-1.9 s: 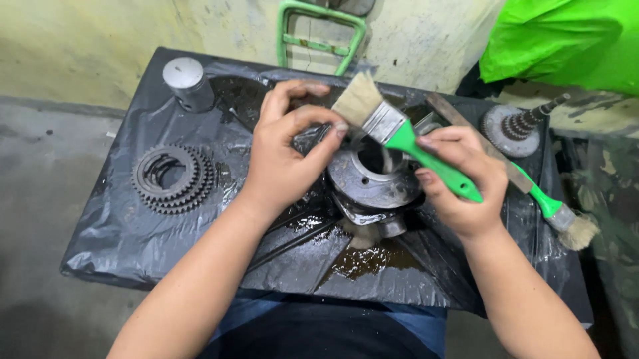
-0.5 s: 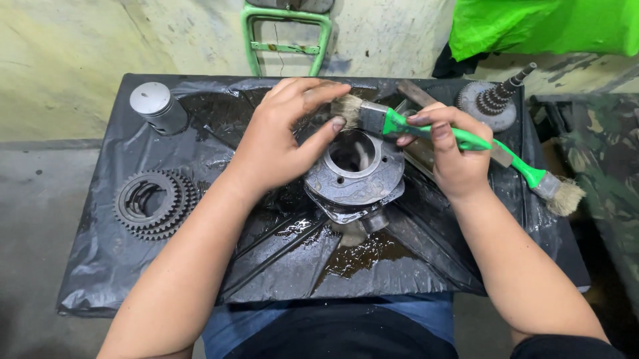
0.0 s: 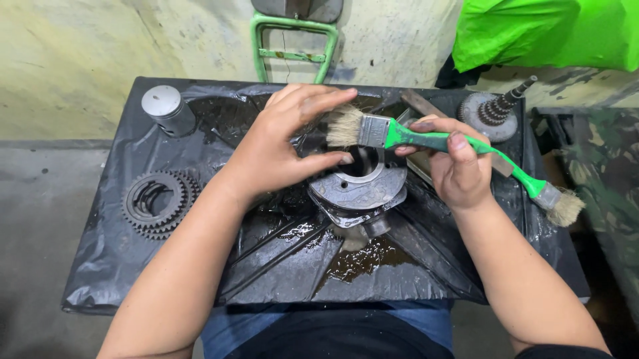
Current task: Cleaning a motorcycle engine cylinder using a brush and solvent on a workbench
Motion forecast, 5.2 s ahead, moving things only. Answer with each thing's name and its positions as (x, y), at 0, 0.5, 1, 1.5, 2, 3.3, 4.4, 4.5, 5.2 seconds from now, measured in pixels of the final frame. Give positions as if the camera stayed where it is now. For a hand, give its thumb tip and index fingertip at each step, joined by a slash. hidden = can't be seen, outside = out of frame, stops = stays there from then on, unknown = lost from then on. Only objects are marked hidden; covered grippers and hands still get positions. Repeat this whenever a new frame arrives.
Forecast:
green-handled paintbrush: (405, 137) (405, 136) (407, 137) (407, 137) (438, 122) (475, 112) (446, 130) (452, 125) (486, 109)
left hand: (351, 161)/(353, 94) (339, 148)/(344, 114) (339, 146)/(343, 125) (337, 141)/(338, 130) (326, 123)/(331, 112) (331, 137)/(343, 123) (329, 151)/(347, 132) stops
right hand: (453, 138)/(421, 130) (452, 132)/(420, 126) (437, 142)/(418, 125) (435, 144)/(421, 128) (464, 121)/(451, 114) (502, 89)/(491, 103) (438, 111)/(437, 135) (453, 102)/(443, 122) (532, 80)/(492, 104)

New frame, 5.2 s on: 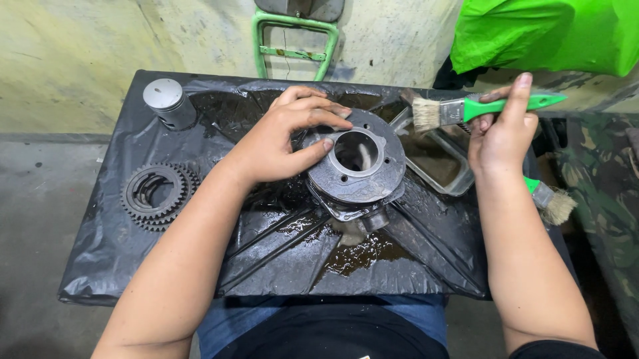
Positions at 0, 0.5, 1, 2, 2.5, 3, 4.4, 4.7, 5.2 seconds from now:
green-handled paintbrush: (484, 108) (489, 103) (491, 102) (467, 112) (461, 118) (453, 125) (443, 118) (440, 118) (434, 120)
right hand: (529, 79)/(489, 103) (533, 83)/(503, 99) (531, 84)/(505, 101) (492, 86)/(469, 106) (478, 89)/(457, 114) (452, 100)/(462, 128) (449, 99)/(442, 116) (447, 98)/(438, 115) (437, 99)/(429, 118)

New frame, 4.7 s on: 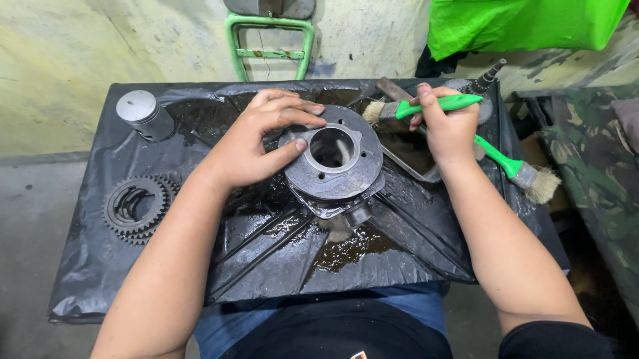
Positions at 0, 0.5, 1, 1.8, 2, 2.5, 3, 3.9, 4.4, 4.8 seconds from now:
green-handled paintbrush: (417, 107) (412, 109) (440, 95) (383, 115) (350, 146) (353, 120) (353, 108) (370, 93) (406, 101) (425, 144)
left hand: (308, 144)/(321, 126) (306, 143)/(321, 125) (307, 143)/(322, 125) (279, 102)/(289, 99) (278, 100)/(290, 96) (286, 109)/(297, 98) (287, 110)/(298, 95) (295, 120)/(306, 100) (297, 123)/(309, 112) (313, 194)/(322, 101)
right hand: (422, 86)/(415, 104) (413, 88)/(407, 108) (461, 71)/(441, 90) (401, 112)/(381, 112) (364, 133)/(348, 141) (364, 103)/(353, 119) (356, 93)/(354, 110) (377, 57)/(373, 91) (409, 61)/(404, 97) (428, 122)/(422, 149)

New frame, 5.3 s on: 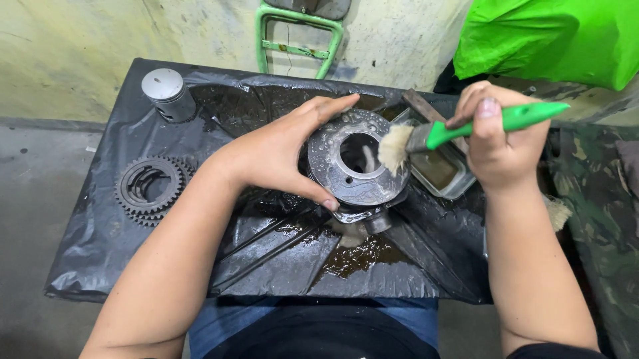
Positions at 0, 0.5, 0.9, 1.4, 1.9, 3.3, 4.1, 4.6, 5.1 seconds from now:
green-handled paintbrush: (459, 130) (394, 117) (398, 167) (462, 122) (381, 135) (390, 126) (467, 161) (426, 129) (383, 160)
left hand: (331, 212)/(356, 96) (324, 203)/(335, 83) (321, 201)/(347, 104) (320, 199)/(345, 105) (322, 201)/(340, 109) (321, 199)/(338, 111) stops
right hand: (481, 98)/(460, 125) (410, 101)/(395, 117) (415, 154)/(397, 167) (484, 92)/(462, 112) (395, 122)/(378, 138) (406, 122)/(389, 128) (500, 136)/(468, 156) (448, 119)/(424, 128) (399, 155)/(377, 158)

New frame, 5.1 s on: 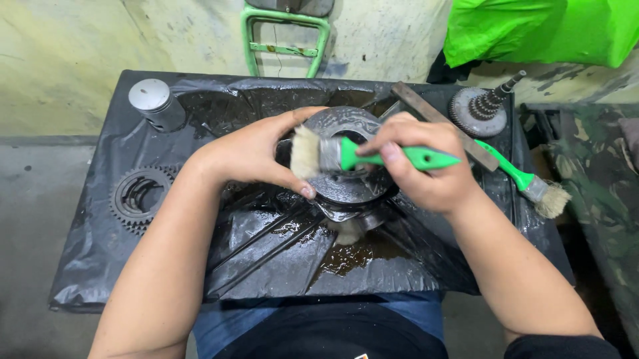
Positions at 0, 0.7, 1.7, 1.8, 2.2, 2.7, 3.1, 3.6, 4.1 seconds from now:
green-handled paintbrush: (367, 155) (418, 114) (452, 129) (424, 117) (370, 160) (444, 122) (354, 152) (452, 126) (358, 141)
right hand: (382, 149)/(362, 153) (439, 96)/(418, 111) (480, 109)/(456, 130) (446, 106)/(423, 120) (393, 147)/(369, 160) (471, 98)/(442, 119) (375, 145)/(353, 150) (485, 97)/(458, 121) (373, 121)/(355, 137)

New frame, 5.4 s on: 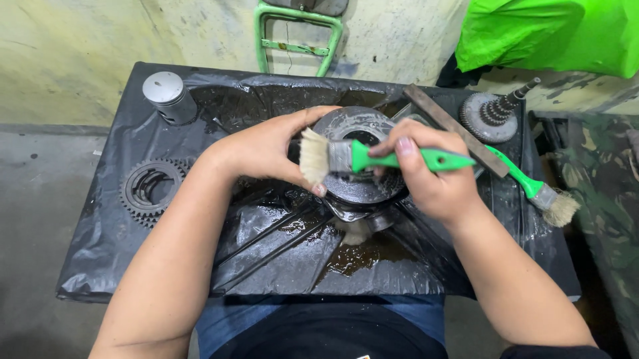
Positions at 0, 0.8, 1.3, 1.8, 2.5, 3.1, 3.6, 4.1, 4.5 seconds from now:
green-handled paintbrush: (379, 157) (384, 246) (369, 242) (372, 240) (466, 204) (460, 206) (444, 239) (430, 257) (453, 244)
left hand: (320, 196)/(341, 112) (319, 165)/(342, 111) (323, 163)/(342, 111) stops
right hand: (398, 140)/(377, 158) (390, 275)/(381, 249) (375, 265)/(364, 248) (375, 263)/(366, 248) (471, 221)/(463, 214) (466, 225)/(456, 216) (454, 260)/(442, 251) (436, 278)/(423, 268) (459, 261)/(449, 255)

